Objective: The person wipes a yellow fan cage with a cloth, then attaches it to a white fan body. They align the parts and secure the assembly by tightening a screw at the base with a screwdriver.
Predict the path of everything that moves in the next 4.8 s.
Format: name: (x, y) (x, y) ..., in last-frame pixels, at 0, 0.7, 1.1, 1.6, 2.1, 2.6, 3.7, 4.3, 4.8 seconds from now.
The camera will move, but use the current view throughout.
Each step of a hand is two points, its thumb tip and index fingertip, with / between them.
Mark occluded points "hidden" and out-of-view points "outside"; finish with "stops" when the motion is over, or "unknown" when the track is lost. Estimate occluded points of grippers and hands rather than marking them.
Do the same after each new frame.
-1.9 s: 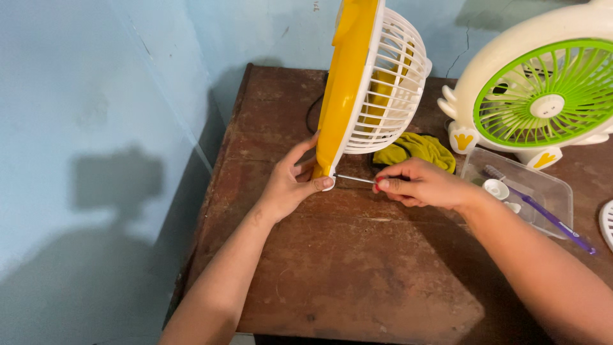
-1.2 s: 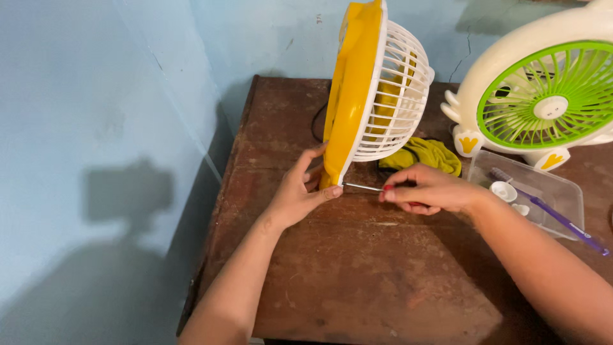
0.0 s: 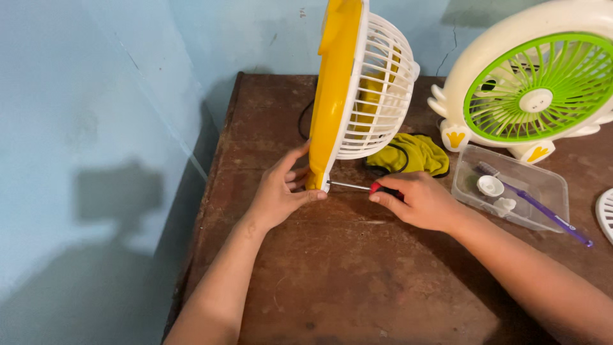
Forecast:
left hand: (326, 196)/(311, 143) (329, 193)/(315, 141) (330, 192)/(314, 142) (330, 194)/(315, 143) (332, 196)/(317, 146) (337, 188)/(307, 139) (321, 184)/(307, 135) stops
right hand: (374, 200)/(375, 190) (373, 199)/(380, 178) (375, 193)/(377, 178) (374, 186)/(377, 195) (377, 184)/(380, 198) (380, 196)/(383, 175) (376, 189)/(376, 172) (373, 196)/(375, 176) (376, 190)/(376, 183)

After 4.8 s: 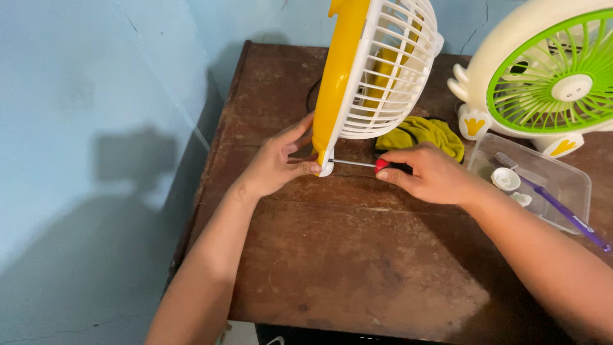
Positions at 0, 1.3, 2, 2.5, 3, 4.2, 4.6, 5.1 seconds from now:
yellow and white fan: (372, 69) (381, 69) stops
red-handled screwdriver: (381, 166) (392, 167) (394, 173) (394, 173) (392, 174) (394, 177) (389, 174) (388, 177)
left hand: (320, 168)/(314, 111) (328, 177)/(323, 117) (330, 179)/(327, 118) (329, 179)/(328, 120) stops
right hand: (381, 177)/(382, 168) (396, 177)/(403, 158) (394, 184)/(399, 165) (393, 185)/(395, 173) (394, 181)/(394, 188) (398, 191)/(405, 169) (392, 182)/(398, 164) (389, 189)/(394, 170)

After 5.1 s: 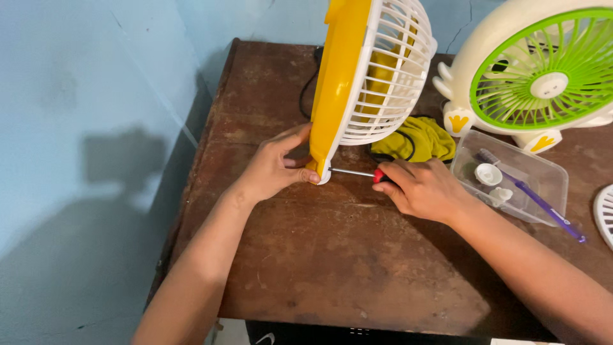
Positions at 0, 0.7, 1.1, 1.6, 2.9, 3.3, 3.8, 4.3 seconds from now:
yellow and white fan: (368, 74) (370, 69) (372, 66) (366, 67) (298, 116) (299, 130) (305, 135) (336, 137)
red-handled screwdriver: (377, 175) (378, 175) (399, 171) (426, 169) (402, 158) (397, 142) (396, 191) (413, 167)
left hand: (320, 179)/(317, 123) (321, 183)/(318, 127) (332, 184)/(322, 129) (358, 151)/(324, 130) (347, 167)/(342, 155) (368, 192)/(373, 184) (265, 200)/(257, 179) (308, 213)/(329, 196)
right hand: (379, 187)/(384, 168) (379, 178)/(383, 189) (398, 183)/(406, 176) (415, 181)/(427, 174) (380, 158)/(385, 146) (381, 143)/(388, 131) (380, 196)/(386, 152) (389, 169)/(394, 143)

